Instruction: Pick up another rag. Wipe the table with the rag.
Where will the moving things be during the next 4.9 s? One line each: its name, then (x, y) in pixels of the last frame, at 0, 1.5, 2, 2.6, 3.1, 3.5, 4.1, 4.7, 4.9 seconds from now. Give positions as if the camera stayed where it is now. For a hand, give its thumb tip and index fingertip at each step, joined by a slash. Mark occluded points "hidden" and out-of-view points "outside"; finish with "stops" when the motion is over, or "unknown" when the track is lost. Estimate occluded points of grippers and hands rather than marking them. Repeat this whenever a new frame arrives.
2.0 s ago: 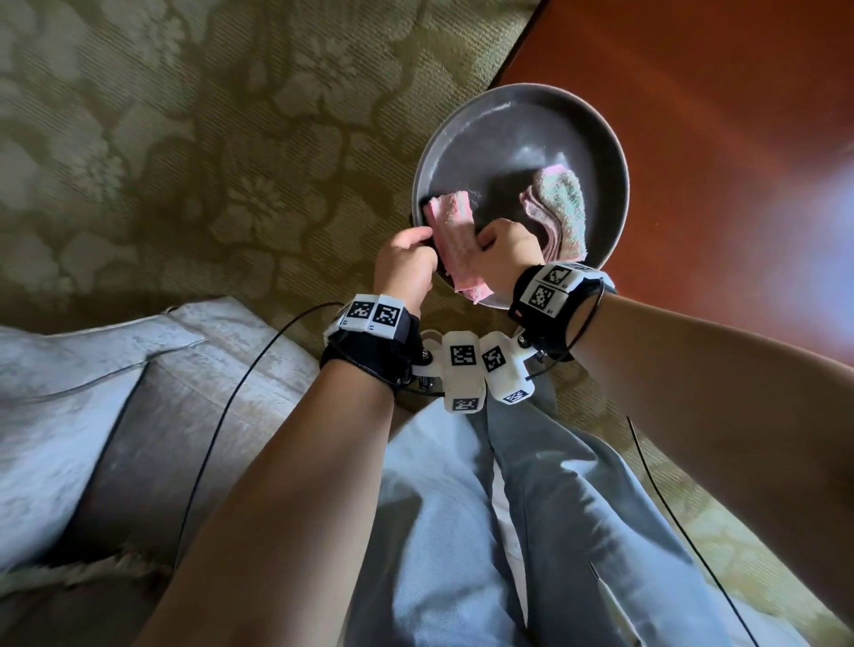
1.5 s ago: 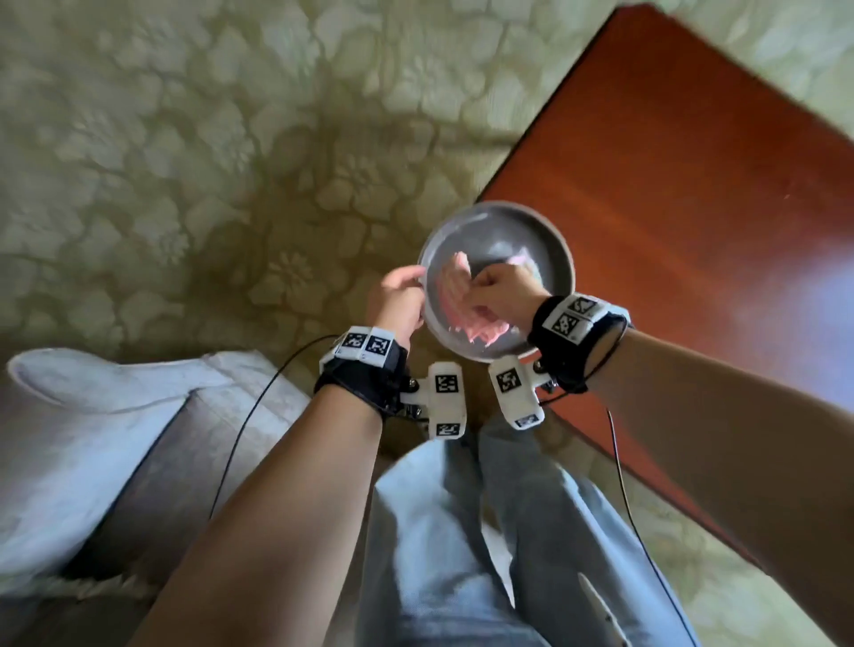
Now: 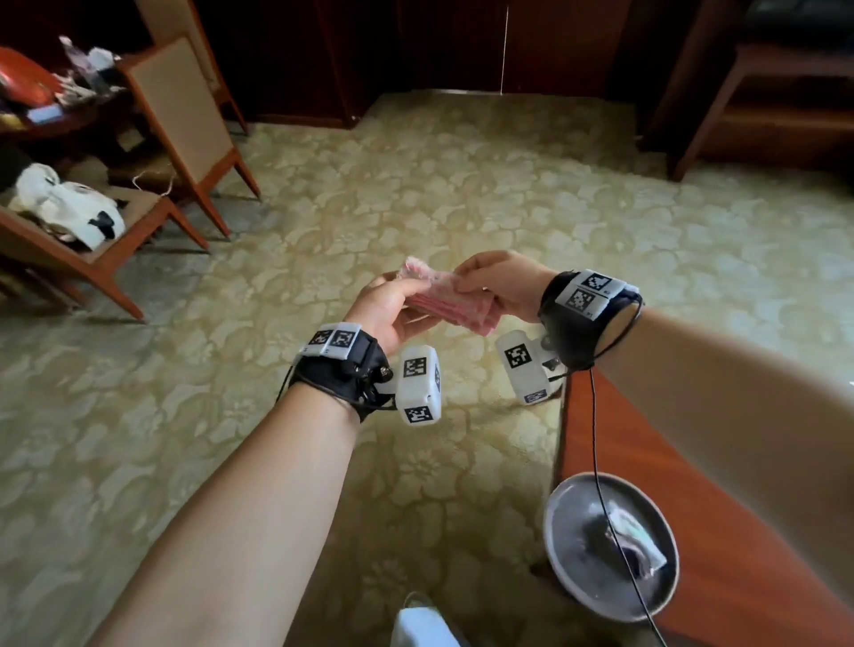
pink striped rag: (450, 297) (670, 139) (704, 232) (664, 318) (662, 331) (676, 345) (680, 360) (683, 365) (690, 370)
left hand: (430, 289)/(424, 284) (672, 116)/(676, 114) (700, 218)/(713, 221) (660, 307)/(684, 305) (661, 320)/(679, 326) (668, 337)/(674, 337) (683, 347)/(688, 355) (671, 351)/(683, 361) (677, 357)/(690, 366)
right hand: (455, 293)/(455, 288) (673, 123)/(679, 128) (714, 234)/(723, 235) (665, 325)/(668, 328) (658, 336)/(657, 344) (681, 354)/(684, 353) (661, 355)/(677, 367) (661, 357)/(673, 364) (669, 363)/(680, 370)

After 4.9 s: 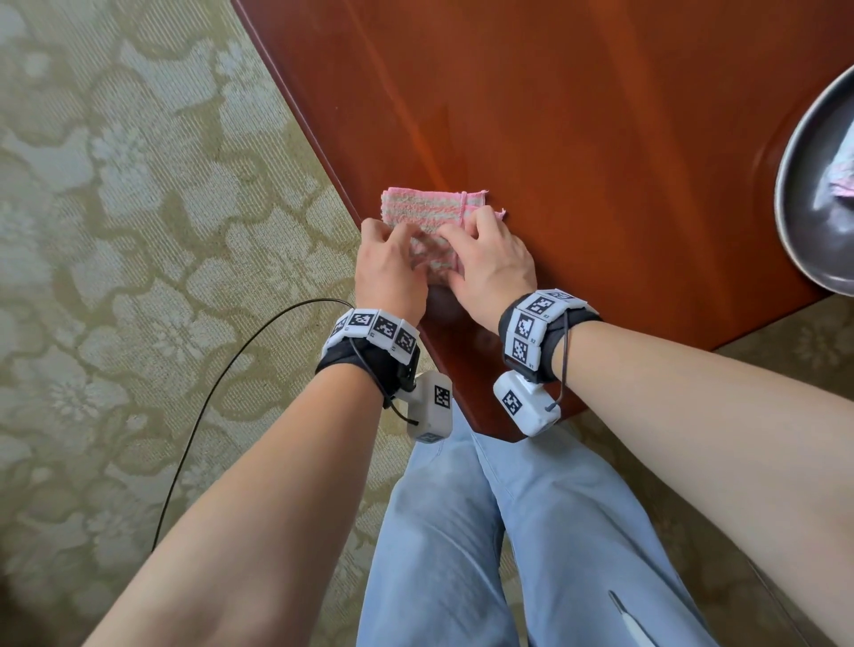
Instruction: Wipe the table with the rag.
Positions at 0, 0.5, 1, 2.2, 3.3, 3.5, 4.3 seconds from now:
pink striped rag: (432, 229) (439, 164) (437, 128) (424, 206) (361, 207) (248, 114) hidden
left hand: (416, 266)/(416, 235) (425, 207)/(422, 174) (422, 166)/(420, 142) (405, 230)/(413, 213) (354, 218)/(338, 206) (222, 89)/(216, 99) unknown
right hand: (451, 273)/(451, 245) (460, 206)/(458, 179) (466, 158)/(463, 140) (450, 232)/(444, 219) (384, 209)/(362, 197) (272, 109)/(269, 90) unknown

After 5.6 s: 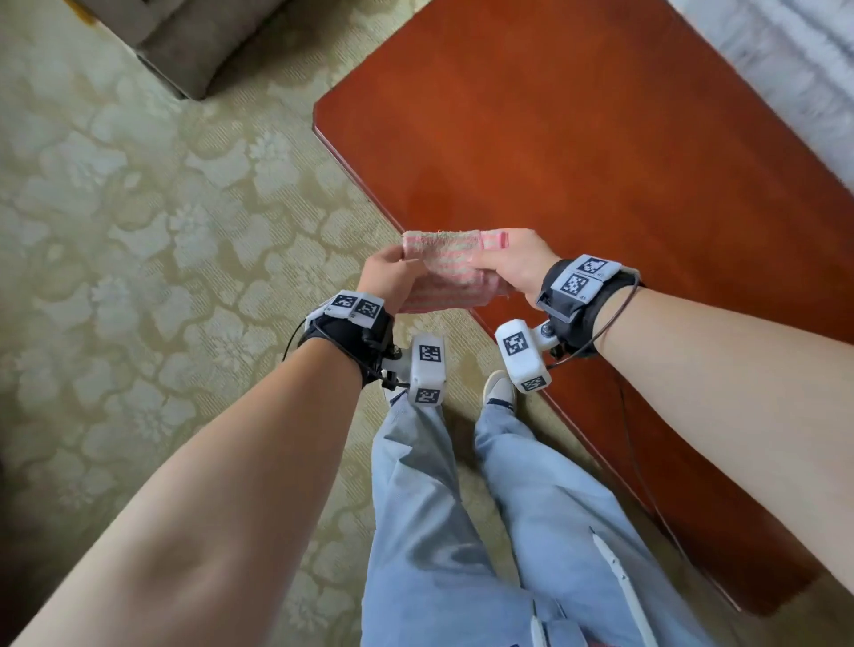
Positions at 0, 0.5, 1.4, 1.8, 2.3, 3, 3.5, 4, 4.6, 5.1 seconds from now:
pink striped rag: (452, 269) (432, 249) (432, 225) (431, 222) (437, 198) (436, 189) (436, 189) (435, 208) (424, 237) (412, 264)
left hand: (422, 271)/(428, 262) (403, 247)/(411, 233) (408, 232)/(421, 214) (411, 235)/(421, 215) (419, 212)/(425, 196) (424, 203)/(427, 176) (425, 195)/(430, 174) (423, 210)/(428, 201) (413, 239)/(418, 237) (401, 262)/(405, 265)
right hand: (465, 263)/(477, 267) (440, 249)/(453, 251) (426, 250)/(437, 224) (429, 250)/(439, 221) (448, 223)/(445, 196) (443, 208)/(440, 169) (445, 212)/(444, 172) (443, 218)/(442, 200) (434, 239)/(431, 234) (421, 267)/(421, 269)

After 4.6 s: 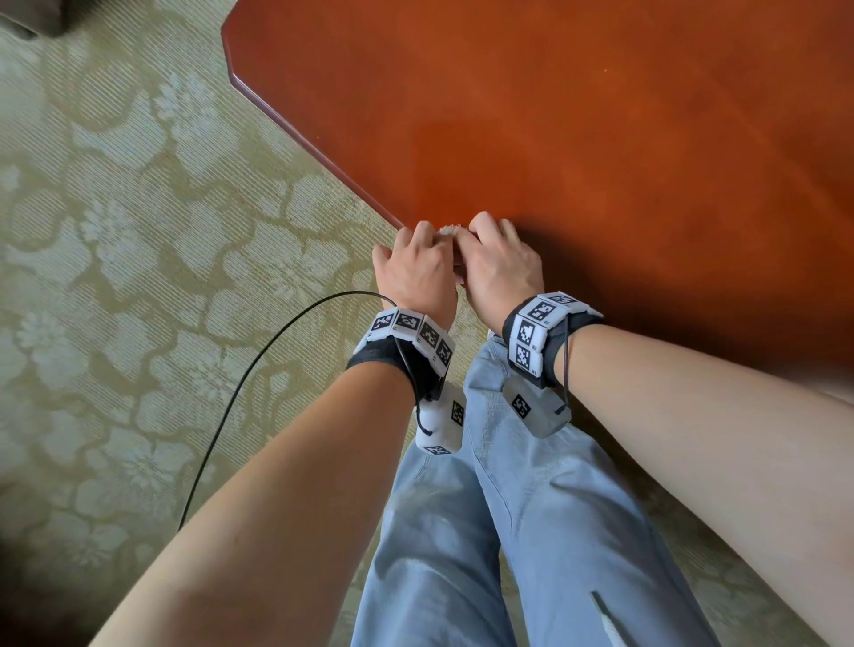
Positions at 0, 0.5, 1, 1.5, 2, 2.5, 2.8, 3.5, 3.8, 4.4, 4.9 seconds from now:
pink striped rag: (455, 249) (444, 299) (465, 237) (421, 256) outside hidden hidden hidden hidden hidden outside
left hand: (439, 259)/(445, 248) (428, 302)/(432, 299) (445, 239)/(457, 230) (448, 246)/(404, 269) unknown
right hand: (473, 253)/(465, 241) (459, 302)/(460, 307) (471, 237)/(469, 239) (439, 256)/(433, 270) outside unknown

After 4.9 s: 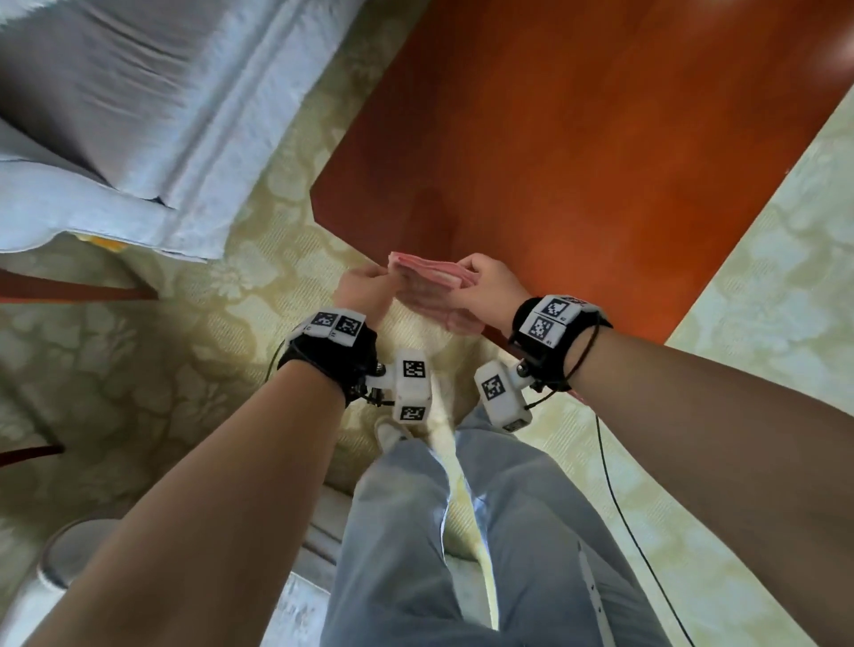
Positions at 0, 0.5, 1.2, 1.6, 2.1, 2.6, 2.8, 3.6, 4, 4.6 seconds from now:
pink striped rag: (434, 287) (427, 283) (418, 251) (425, 248) (435, 223) (435, 198) (435, 196) (424, 244) (397, 283) (438, 235)
left hand: (404, 273)/(406, 279) (408, 271)/(402, 266) (390, 250)/(395, 228) (404, 274)/(410, 248) (412, 257)/(417, 232) (418, 232)/(422, 211) (418, 230)/(426, 203) (403, 256)/(410, 253) (385, 280)/(385, 286) (424, 235)/(427, 231)
right hand: (439, 296)/(446, 282) (443, 281)/(447, 271) (430, 274)/(438, 243) (415, 280)/(437, 252) (432, 256)/(447, 226) (438, 233)/(439, 199) (434, 222)/(442, 195) (428, 267)/(429, 245) (401, 294)/(400, 279) (443, 239)/(444, 230)

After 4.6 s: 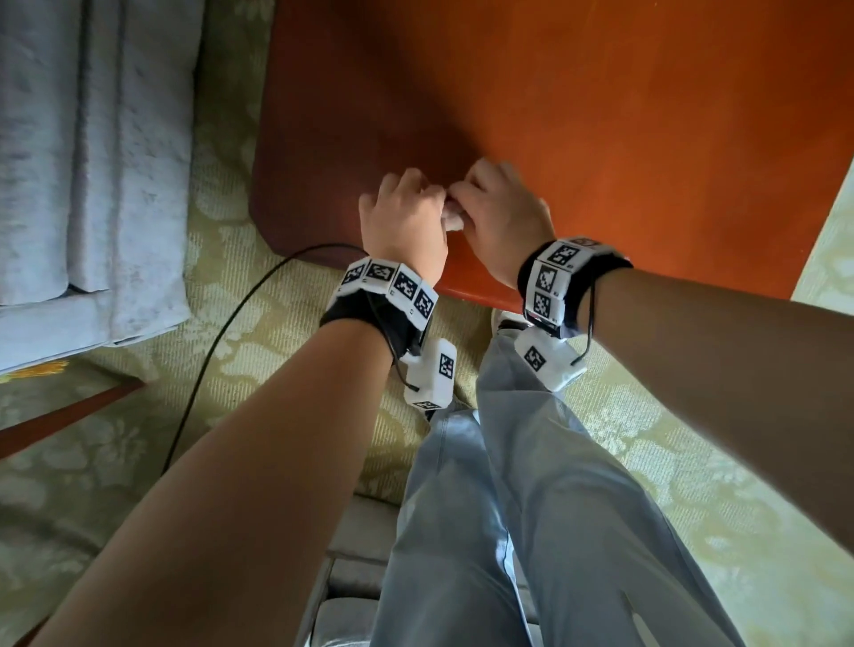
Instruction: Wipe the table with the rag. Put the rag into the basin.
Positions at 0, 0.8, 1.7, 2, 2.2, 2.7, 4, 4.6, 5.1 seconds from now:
pink striped rag: (452, 213) (376, 323) hidden hidden hidden hidden hidden hidden hidden
left hand: (433, 221)/(435, 212) (367, 326)/(365, 325) unknown
right hand: (462, 216)/(457, 201) (374, 328)/(379, 325) unknown

